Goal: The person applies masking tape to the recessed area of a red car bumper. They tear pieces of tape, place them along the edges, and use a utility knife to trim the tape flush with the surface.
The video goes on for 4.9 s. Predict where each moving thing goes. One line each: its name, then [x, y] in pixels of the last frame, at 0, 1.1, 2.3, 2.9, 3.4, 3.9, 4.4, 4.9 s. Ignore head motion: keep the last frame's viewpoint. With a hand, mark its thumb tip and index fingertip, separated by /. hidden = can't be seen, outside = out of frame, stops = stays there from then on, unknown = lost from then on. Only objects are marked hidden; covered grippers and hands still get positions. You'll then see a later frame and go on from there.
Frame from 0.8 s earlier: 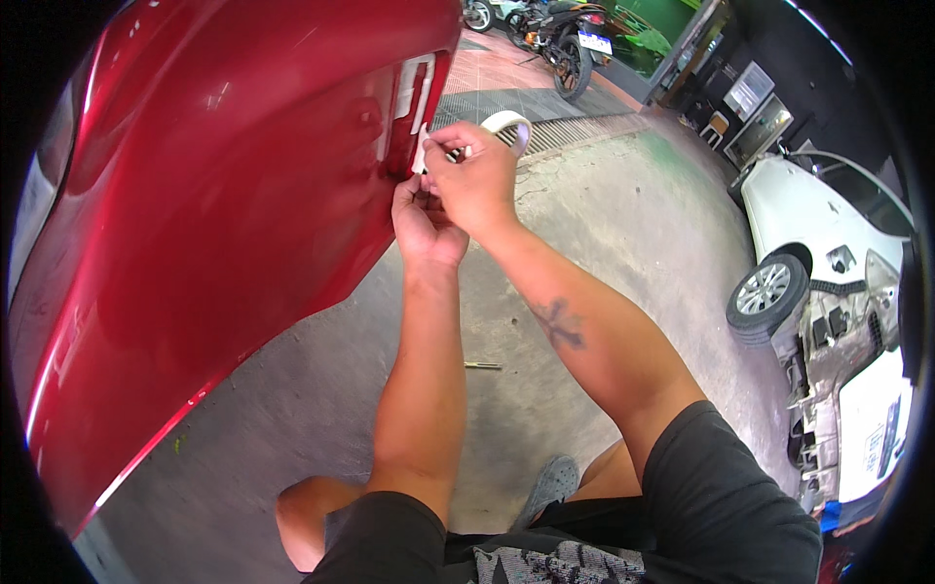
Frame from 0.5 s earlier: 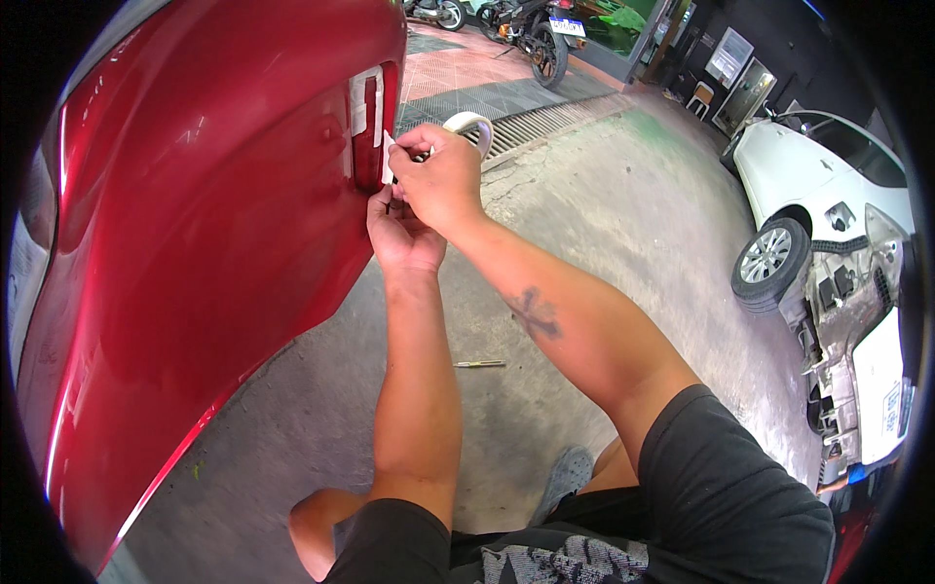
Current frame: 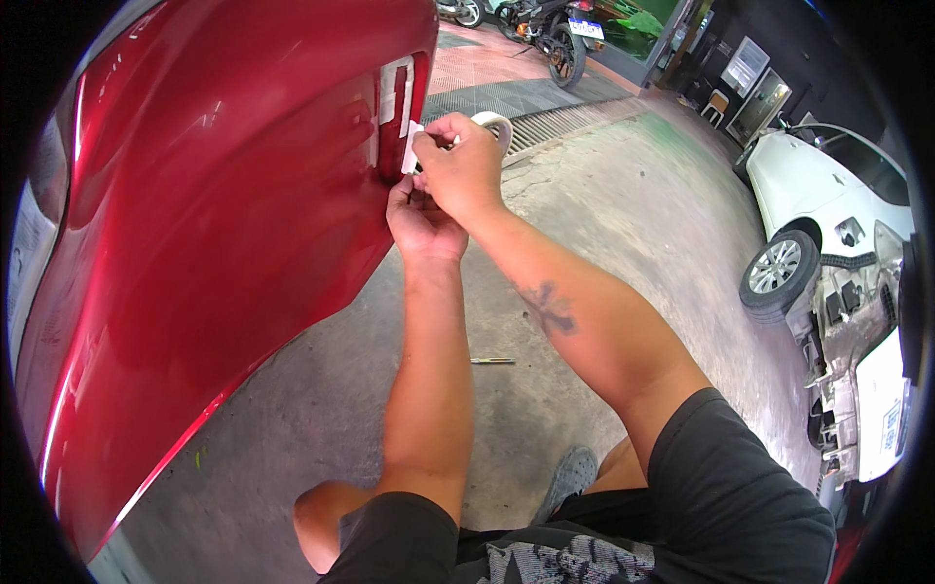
left hand: [406, 178]/[417, 173] [427, 172]/[399, 168] [441, 184]/[404, 177] [438, 191]/[401, 180] [448, 192]/[398, 183] [451, 196]/[397, 180] [442, 197]/[396, 173] [452, 204]/[397, 183]

